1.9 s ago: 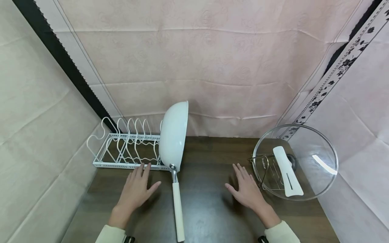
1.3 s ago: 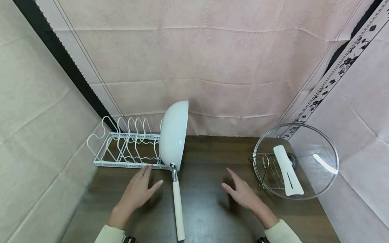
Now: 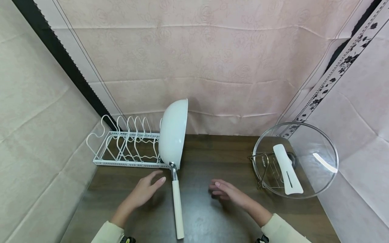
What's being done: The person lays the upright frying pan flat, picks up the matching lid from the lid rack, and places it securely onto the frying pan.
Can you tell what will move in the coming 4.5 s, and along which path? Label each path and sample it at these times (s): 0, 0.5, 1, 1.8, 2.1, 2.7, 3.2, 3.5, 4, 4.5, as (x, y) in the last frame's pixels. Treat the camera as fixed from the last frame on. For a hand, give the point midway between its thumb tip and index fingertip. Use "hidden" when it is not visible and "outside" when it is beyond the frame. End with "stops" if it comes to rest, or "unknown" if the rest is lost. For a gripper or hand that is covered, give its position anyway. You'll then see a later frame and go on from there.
left hand: (162, 173) (167, 173) (172, 173) (178, 178) (179, 177) (181, 181) stops
right hand: (213, 182) (209, 181) (207, 178) (203, 184) (202, 186) (199, 187) (194, 192) (191, 197) (185, 203) (181, 207)

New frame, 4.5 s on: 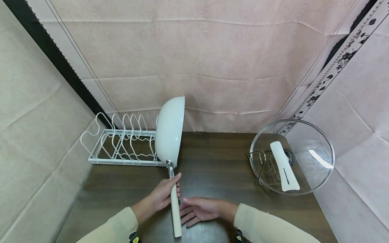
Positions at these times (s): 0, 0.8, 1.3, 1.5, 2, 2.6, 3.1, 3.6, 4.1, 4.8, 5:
right hand: (178, 205) (171, 214) (169, 216) (169, 215) stops

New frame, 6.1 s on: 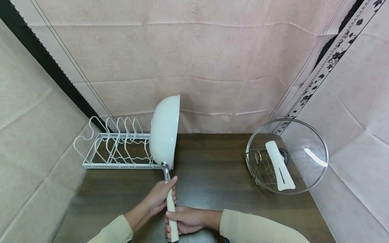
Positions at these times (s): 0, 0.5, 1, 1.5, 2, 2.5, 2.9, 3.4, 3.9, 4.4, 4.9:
white frying pan with dark interior: (165, 132) (164, 130) (163, 126) (161, 123) (162, 119) (161, 114) (160, 111) (163, 105) (164, 101) (174, 98) (180, 99)
left hand: (174, 183) (174, 183) (174, 182) (174, 181) (174, 181) (174, 179) (175, 179) (179, 175) (183, 174) (191, 173) (194, 175)
right hand: (165, 218) (165, 218) (166, 218) (167, 218) (167, 219) (169, 218) (169, 218) (174, 215) (179, 216) (184, 215) (189, 215)

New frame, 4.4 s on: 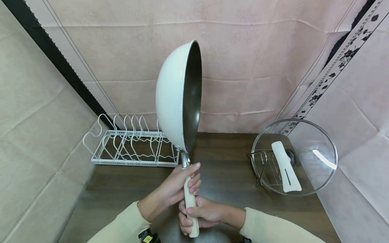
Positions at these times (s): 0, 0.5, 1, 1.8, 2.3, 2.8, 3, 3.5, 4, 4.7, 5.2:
white frying pan with dark interior: (179, 97) (184, 98) (194, 98) (194, 101) (197, 103) (202, 99) (204, 100) (203, 100) (205, 102) (203, 105) (202, 109)
left hand: (194, 171) (197, 174) (204, 175) (205, 175) (206, 176) (208, 175) (208, 176) (210, 174) (213, 173) (212, 170) (212, 169)
right hand: (187, 212) (191, 213) (196, 213) (200, 213) (198, 215) (194, 215) (194, 215) (193, 217) (195, 218) (197, 214) (197, 213)

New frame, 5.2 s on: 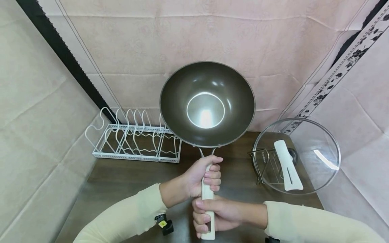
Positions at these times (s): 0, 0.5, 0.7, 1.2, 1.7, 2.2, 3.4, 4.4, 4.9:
white frying pan with dark interior: (207, 105) (208, 111) (210, 114) (210, 120) (211, 123) (212, 125) (208, 125) stops
left hand: (215, 165) (216, 167) (217, 168) (217, 169) (217, 170) (217, 171) (216, 172) stops
right hand: (200, 208) (203, 208) (203, 209) (203, 209) (204, 209) (204, 210) (200, 207) (213, 208) (226, 196)

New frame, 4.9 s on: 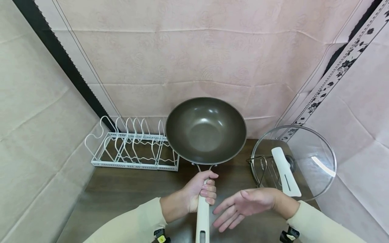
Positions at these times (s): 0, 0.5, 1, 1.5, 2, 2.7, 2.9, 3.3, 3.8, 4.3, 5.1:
white frying pan with dark interior: (206, 132) (205, 133) (207, 133) (208, 133) (209, 133) (209, 134) (209, 135) (210, 136) (211, 136) (214, 137) (216, 137)
left hand: (211, 180) (210, 181) (210, 182) (210, 182) (210, 181) (210, 183) (210, 183) (211, 184) (211, 185) (210, 187) (204, 189)
right hand: (224, 204) (238, 180) (249, 159) (258, 145) (256, 124) (249, 120) (245, 120) (241, 119) (241, 122) (245, 123) (251, 127)

